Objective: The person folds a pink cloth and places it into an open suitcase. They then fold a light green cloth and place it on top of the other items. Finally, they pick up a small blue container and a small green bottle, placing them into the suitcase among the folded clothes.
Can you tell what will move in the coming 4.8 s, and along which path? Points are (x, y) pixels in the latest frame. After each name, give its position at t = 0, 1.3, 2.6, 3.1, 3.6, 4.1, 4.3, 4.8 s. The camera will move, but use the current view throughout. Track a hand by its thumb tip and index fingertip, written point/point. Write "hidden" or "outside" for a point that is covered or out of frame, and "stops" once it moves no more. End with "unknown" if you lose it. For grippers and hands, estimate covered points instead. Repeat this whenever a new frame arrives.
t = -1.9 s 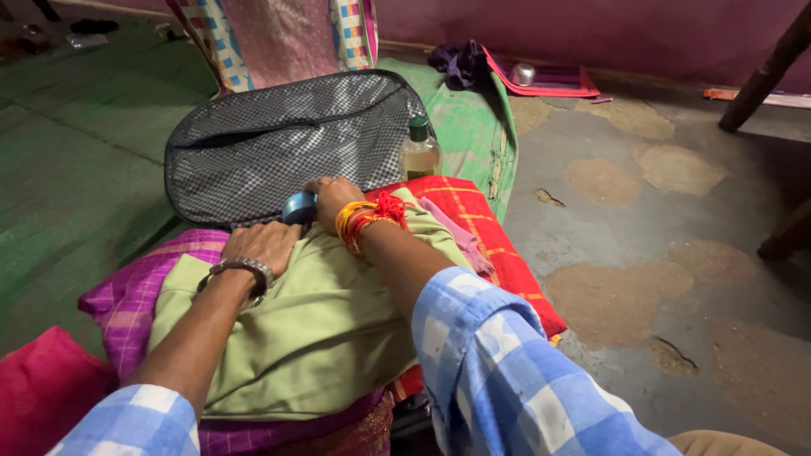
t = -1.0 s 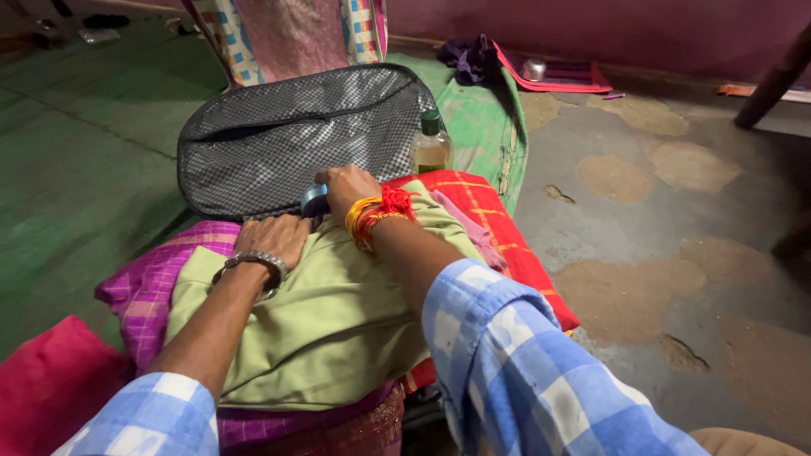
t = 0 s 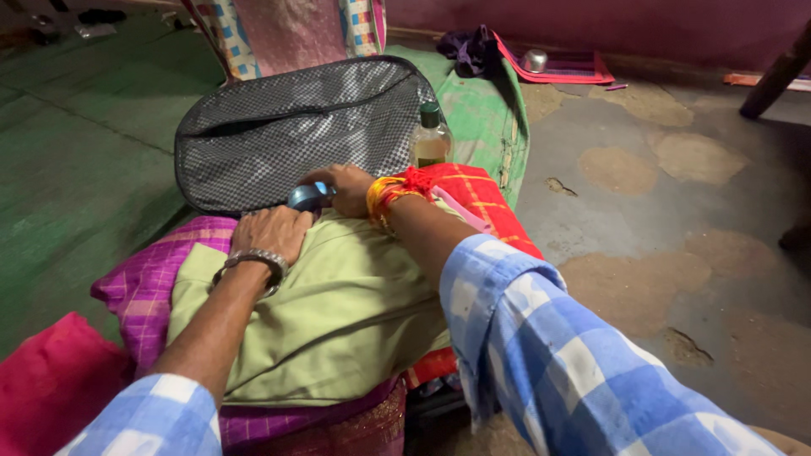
left hand: (304, 212)/(291, 233) (296, 208)/(285, 208) (297, 217)/(296, 201) (295, 213)/(296, 195) (296, 213)/(296, 188) (296, 210)/(297, 192) (293, 211)/(293, 183) (297, 211)/(298, 193)
right hand: (331, 202)/(299, 183) (327, 204)/(311, 189) (333, 203)/(323, 192) (335, 195)/(320, 191) (335, 202)/(321, 190) (329, 203)/(320, 195) (324, 198)/(315, 185) (323, 199)/(318, 193)

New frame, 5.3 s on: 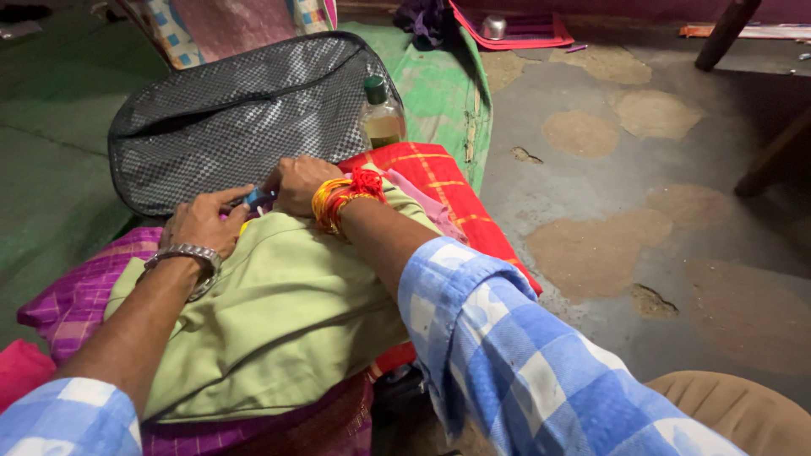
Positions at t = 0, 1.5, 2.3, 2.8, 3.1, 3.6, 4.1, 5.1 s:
left hand: (249, 208)/(248, 185) (252, 205)/(257, 189) (247, 205)/(247, 187) (252, 207)/(251, 193) (253, 207)/(250, 195) (248, 206)/(241, 192) (246, 207)/(240, 195) (239, 238)/(231, 202)
right hand: (265, 211)/(267, 190) (259, 199)/(268, 194) (255, 203)/(256, 181) (262, 209)/(259, 203) (264, 211)/(257, 197) (263, 208)/(264, 195) (253, 203)/(247, 181) (271, 228)/(299, 185)

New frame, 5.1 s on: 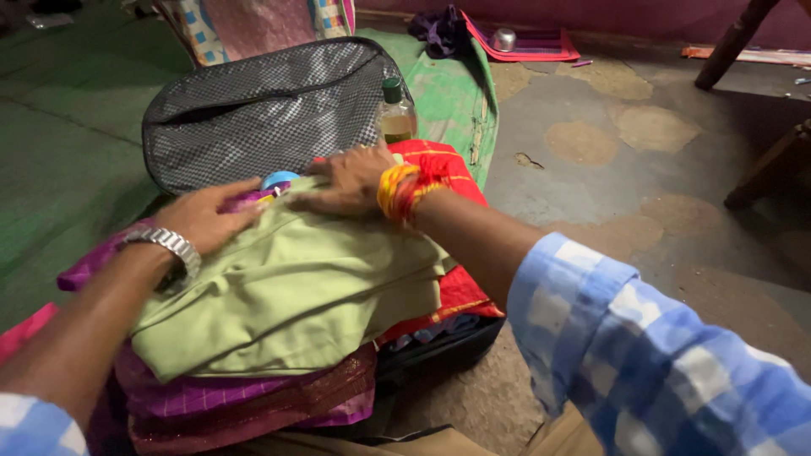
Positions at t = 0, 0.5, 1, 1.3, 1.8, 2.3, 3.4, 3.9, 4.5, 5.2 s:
light green cloth: (294, 276) (298, 275) (300, 275) (301, 274) (297, 275) (297, 275) (300, 271) (297, 278) (296, 267) (303, 259)
left hand: (263, 214)/(256, 182) (271, 217)/(265, 202) (274, 213)/(267, 200) (277, 212)/(272, 198) (249, 203)/(224, 169) (273, 219)/(268, 194) (298, 369)/(265, 263) (254, 370)/(274, 279) (238, 397)/(243, 293) (211, 357)/(227, 315)
right hand: (295, 203)/(319, 169) (299, 209)/(312, 173) (298, 210)/(313, 172) (300, 210)/(317, 173) (297, 208)/(314, 170) (292, 209)/(310, 161) (278, 256)/(273, 214) (271, 260)/(273, 224) (243, 307)/(237, 255) (294, 368)/(235, 314)

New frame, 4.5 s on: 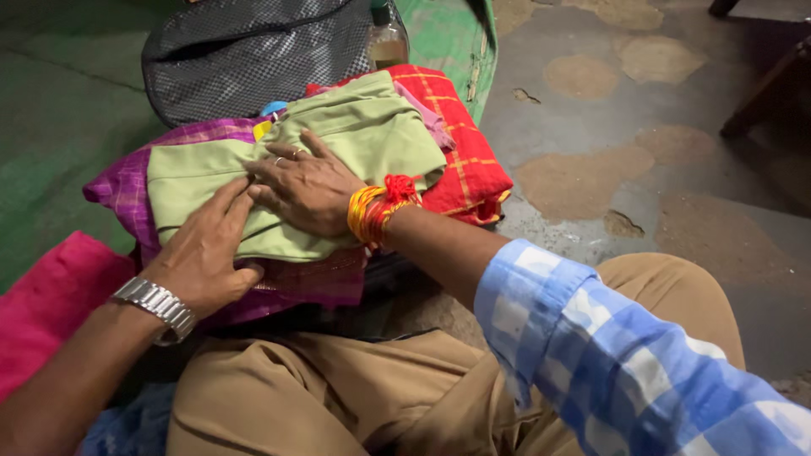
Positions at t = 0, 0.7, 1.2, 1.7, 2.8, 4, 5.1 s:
small green and white bottle: hidden hidden hidden hidden hidden (255, 234) (229, 146)
light green cloth: (298, 171) (304, 165) (299, 167) (304, 164) (306, 150) (297, 154) (296, 157)
left hand: (256, 269)/(254, 185) (232, 237)/(242, 206) (219, 252)/(221, 207) (184, 215)/(188, 182) (285, 247)/(275, 209) (259, 247)/(250, 222) (234, 145)/(220, 111)
right hand: (255, 197)/(247, 160) (299, 249)/(249, 204) (270, 205)/(259, 189) (244, 234)/(251, 178) (253, 171)/(277, 156) (277, 215)/(255, 180) (261, 207)/(248, 202)

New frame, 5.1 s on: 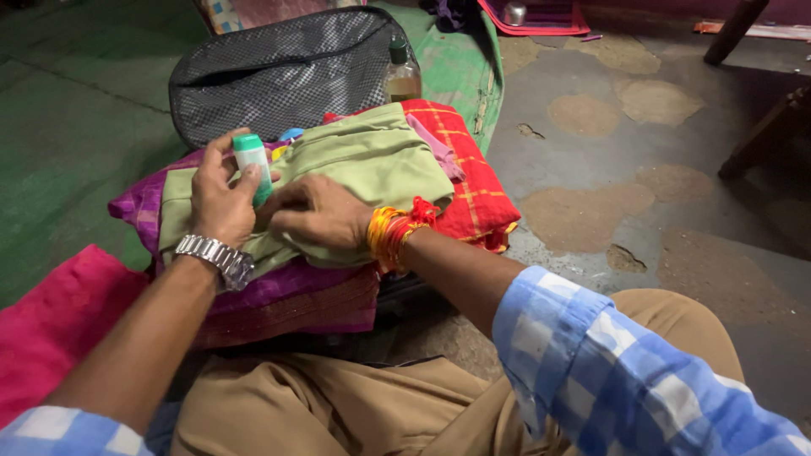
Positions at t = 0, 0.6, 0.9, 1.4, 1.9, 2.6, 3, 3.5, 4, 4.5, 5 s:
small green and white bottle: (252, 166) (253, 145) (253, 124) (265, 124) (277, 119) (274, 119) (276, 105) (274, 109) (269, 114) (259, 129) (262, 128)
left hand: (257, 166)/(246, 133) (258, 156)/(244, 126) (241, 116)/(232, 106) (257, 120)/(248, 103) (267, 145)/(261, 132) (262, 157)/(260, 141) (251, 141)/(258, 126) (266, 146)/(266, 153) (264, 147)/(261, 155) (250, 152)/(249, 139) (253, 150)/(253, 140)
right hand: (280, 227)/(267, 221) (266, 167)/(264, 130) (264, 144)/(243, 92) (266, 126)/(265, 94) (287, 105)/(293, 99) (275, 107)/(278, 83) (274, 99)/(272, 78) (283, 111)/(269, 84) (272, 114)/(262, 92) (273, 133)/(248, 116) (275, 133)/(257, 119)

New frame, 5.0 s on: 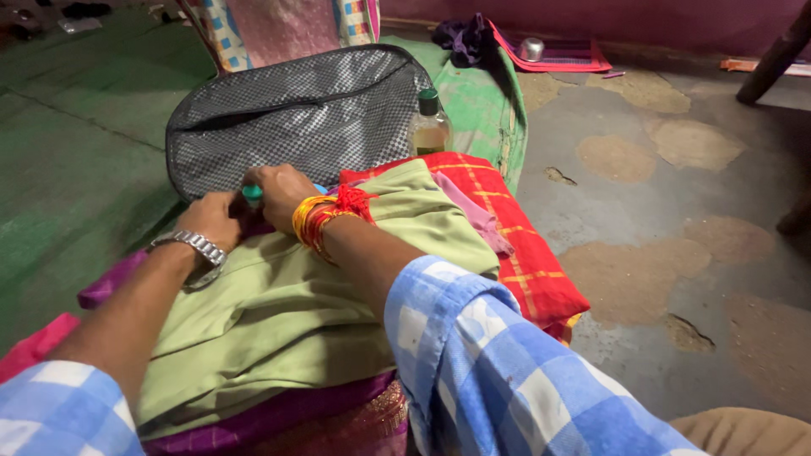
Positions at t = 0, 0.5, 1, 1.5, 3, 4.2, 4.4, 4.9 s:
left hand: (242, 217)/(243, 204) (266, 215)/(248, 210) (244, 212)/(245, 186) (262, 212)/(252, 186) (257, 210)/(252, 191) (252, 205)/(250, 191) stops
right hand: (267, 202)/(247, 186) (269, 197)/(253, 190) (273, 199)/(258, 185) (270, 193)/(260, 184) (273, 207)/(265, 182) (267, 207)/(267, 194) (265, 205)/(251, 163) (265, 201)/(264, 182)

